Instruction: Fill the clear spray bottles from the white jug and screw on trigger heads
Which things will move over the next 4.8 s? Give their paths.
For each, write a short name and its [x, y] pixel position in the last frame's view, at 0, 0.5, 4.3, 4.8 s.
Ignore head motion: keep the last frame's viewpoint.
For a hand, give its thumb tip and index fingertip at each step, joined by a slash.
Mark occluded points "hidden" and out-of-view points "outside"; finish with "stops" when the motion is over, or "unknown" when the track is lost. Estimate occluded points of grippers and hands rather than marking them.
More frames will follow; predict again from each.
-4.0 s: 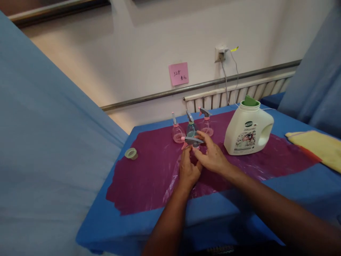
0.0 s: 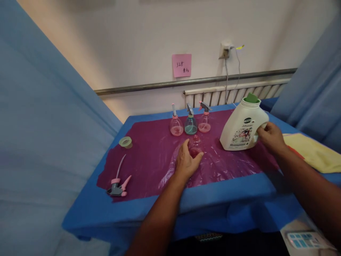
right hand: [253, 125]/[253, 126] [260, 122]/[257, 119] unknown

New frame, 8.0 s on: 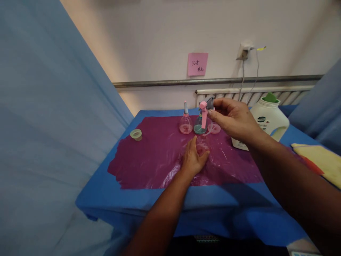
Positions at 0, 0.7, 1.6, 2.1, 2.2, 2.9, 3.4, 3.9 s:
gray and pink trigger head: [207, 106] [208, 129] stops
left hand: [207, 152]/[197, 136] [207, 153]/[197, 136] [209, 151]/[203, 135] stops
right hand: [205, 112]/[208, 111] [204, 136]/[202, 132] [203, 137]/[206, 133] [203, 136]/[204, 128] [206, 134]/[206, 124] [204, 137]/[206, 123] [203, 137]/[204, 122] [202, 139]/[205, 122]

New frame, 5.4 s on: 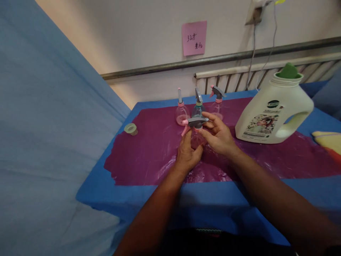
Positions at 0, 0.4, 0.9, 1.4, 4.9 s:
left hand: [202, 143]/[193, 124] [200, 142]/[193, 124] [194, 144]/[183, 123] [189, 143]/[182, 116] unknown
right hand: [197, 130]/[200, 113] [197, 127]/[203, 113] [208, 131]/[222, 107] [214, 138]/[217, 112] [252, 177]/[248, 175]

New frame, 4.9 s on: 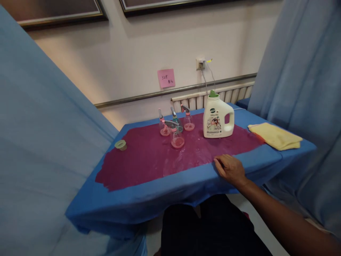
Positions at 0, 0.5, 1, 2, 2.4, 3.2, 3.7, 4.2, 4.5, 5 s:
right hand: [215, 160]/[215, 161] [215, 161]/[215, 162] [214, 162]/[214, 163] [205, 148]/[204, 151] [205, 148]/[205, 150] [205, 148]/[206, 152] [205, 148]/[206, 152] [205, 150]/[205, 152] [205, 150]/[205, 152] [198, 129]/[190, 131]

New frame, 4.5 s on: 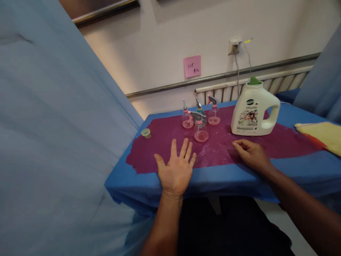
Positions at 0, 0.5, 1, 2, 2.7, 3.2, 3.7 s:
gray and pink trigger head: [197, 116] [197, 116] [197, 116] [196, 117] [200, 118] [207, 119] [205, 119]
left hand: [156, 151]/[177, 137] [164, 131]/[184, 124] [167, 111]/[179, 109] [200, 128]/[195, 123] [205, 137]/[196, 124] [207, 138]/[202, 126] [208, 137]/[202, 126]
right hand: [233, 145]/[232, 147] [230, 120]/[218, 123] [238, 96]/[211, 99] [214, 121]/[206, 123] [207, 129]/[206, 125] [204, 129]/[207, 120] [202, 127]/[206, 116]

